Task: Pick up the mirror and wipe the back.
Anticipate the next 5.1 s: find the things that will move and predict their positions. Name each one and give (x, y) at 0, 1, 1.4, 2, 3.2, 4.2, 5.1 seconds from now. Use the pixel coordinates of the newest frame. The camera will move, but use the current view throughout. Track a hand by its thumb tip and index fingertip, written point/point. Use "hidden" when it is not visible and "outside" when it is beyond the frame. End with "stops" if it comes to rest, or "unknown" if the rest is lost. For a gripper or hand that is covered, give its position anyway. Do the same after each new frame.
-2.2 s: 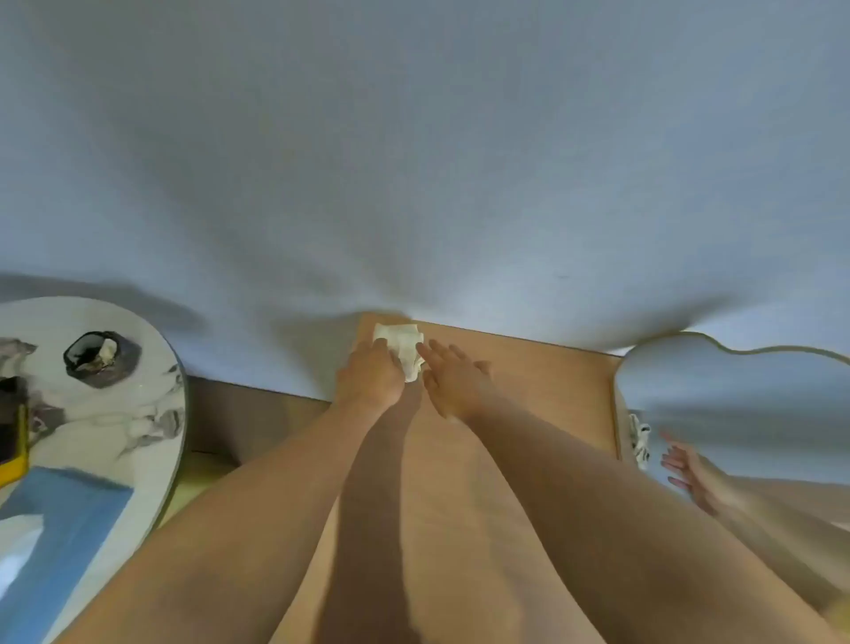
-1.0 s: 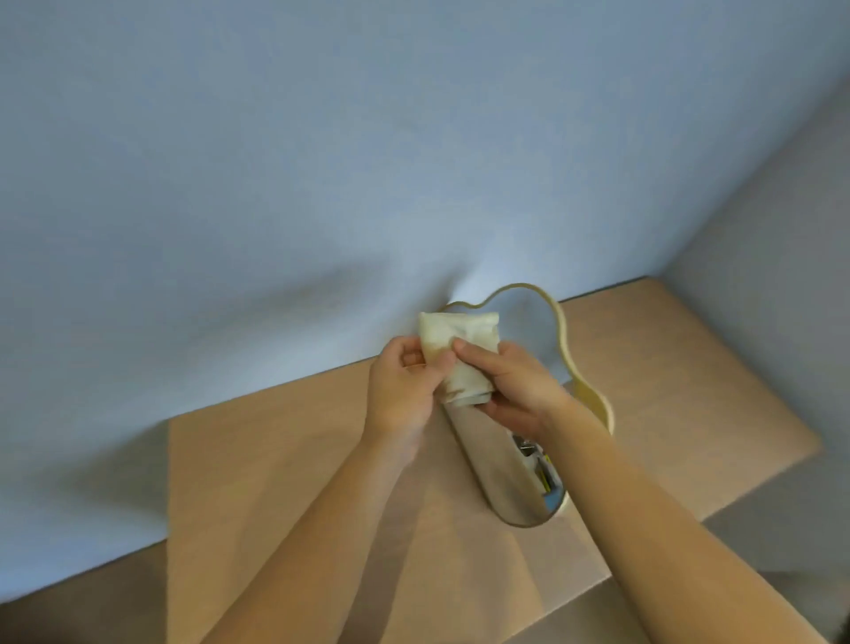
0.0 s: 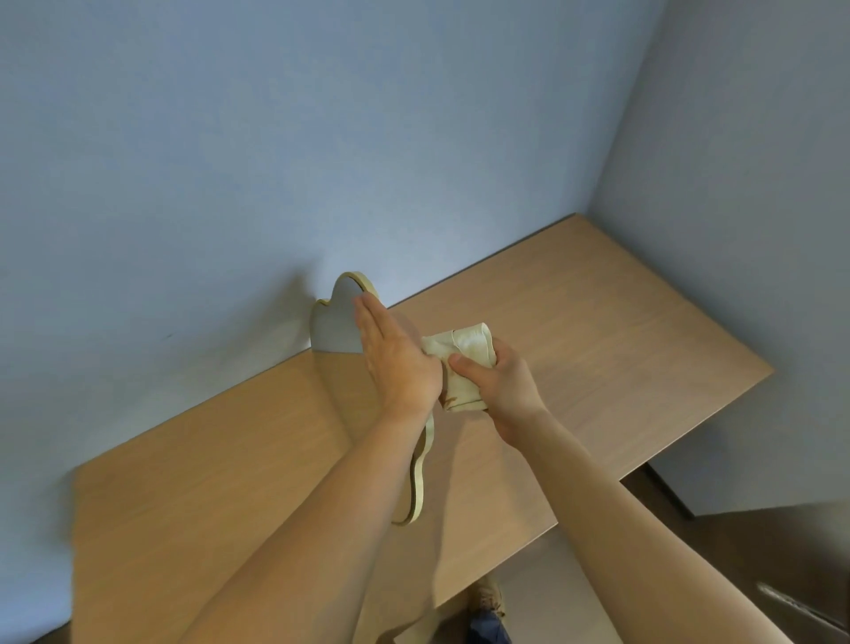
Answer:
folded cream rag: (462, 364) (255, 498) (236, 514) (384, 471) (241, 486) (379, 439) (281, 386)
cloud-shaped wooden mirror: (368, 392) (254, 436) (265, 455) (264, 460) (266, 449) (283, 458) (276, 462)
left hand: (411, 356)/(360, 297) (224, 462)/(204, 399) (219, 493)/(195, 447) (220, 499)/(195, 457) (192, 485)/(196, 460) (232, 501)/(211, 467) (227, 507)/(214, 467)
right hand: (452, 360)/(454, 352) (251, 488)/(254, 467) (230, 513)/(263, 512) (379, 466)/(398, 473) (238, 480)/(265, 471) (377, 430)/(392, 438) (275, 375)/(293, 373)

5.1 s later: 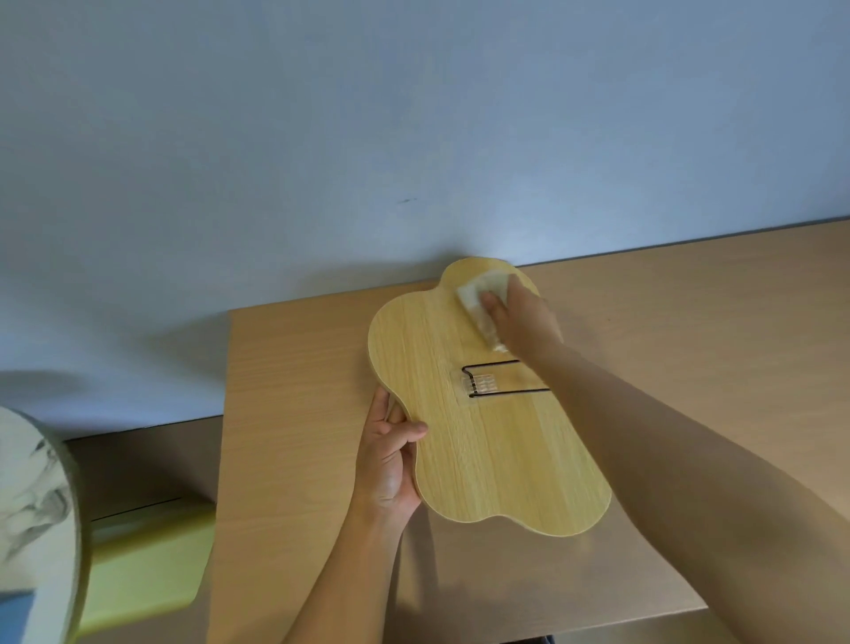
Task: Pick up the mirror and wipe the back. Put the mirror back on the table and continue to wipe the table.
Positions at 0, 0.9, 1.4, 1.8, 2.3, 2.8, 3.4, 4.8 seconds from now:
folded cream rag: (486, 305) (546, 316) (463, 276) (553, 282) (491, 368) (561, 351) (581, 373) (646, 348)
cloud-shaped wooden mirror: (483, 396) (482, 402) (474, 406) (474, 403) (463, 400) (469, 395) (472, 389) (583, 359)
left hand: (433, 429)/(416, 376) (426, 429)/(408, 373) (418, 430)/(401, 374) (414, 430)/(401, 375) (415, 428)/(398, 373) (416, 427)/(398, 371) (423, 426)/(404, 366) (667, 344)/(647, 254)
right hand: (490, 291)/(500, 295) (554, 299)/(563, 314) (468, 260)/(481, 277) (561, 263)/(570, 278) (496, 351)/(508, 365) (566, 335)/(577, 353) (590, 356)/(604, 371) (638, 356)/(616, 317)

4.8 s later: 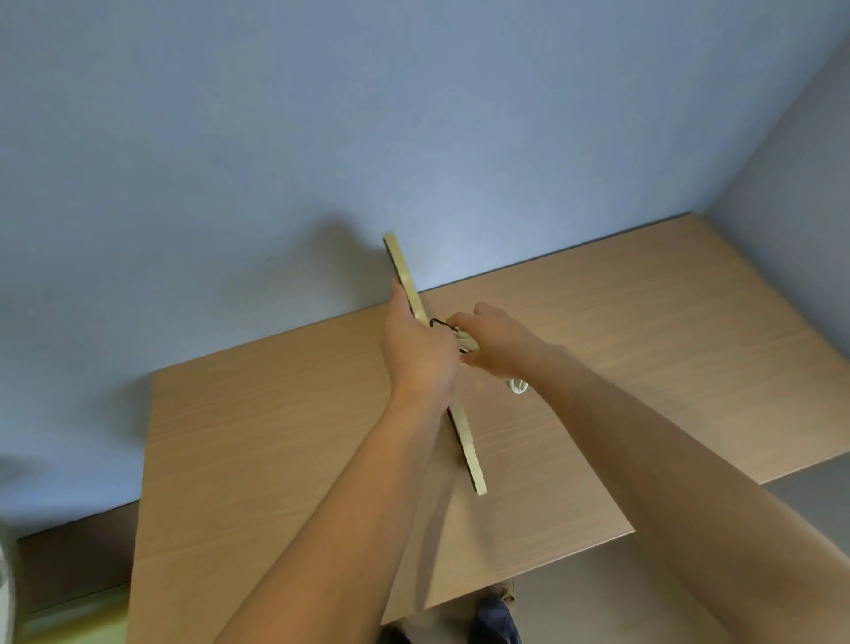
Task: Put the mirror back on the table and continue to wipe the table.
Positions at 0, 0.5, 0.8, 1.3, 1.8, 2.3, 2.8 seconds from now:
folded cream rag: (470, 345) (506, 321) (533, 302) (594, 260) (404, 292) (211, 350) (205, 391)
cloud-shaped wooden mirror: (436, 364) (468, 342) (475, 344) (485, 347) stops
left hand: (435, 335)/(414, 273) (530, 301)/(486, 255) unknown

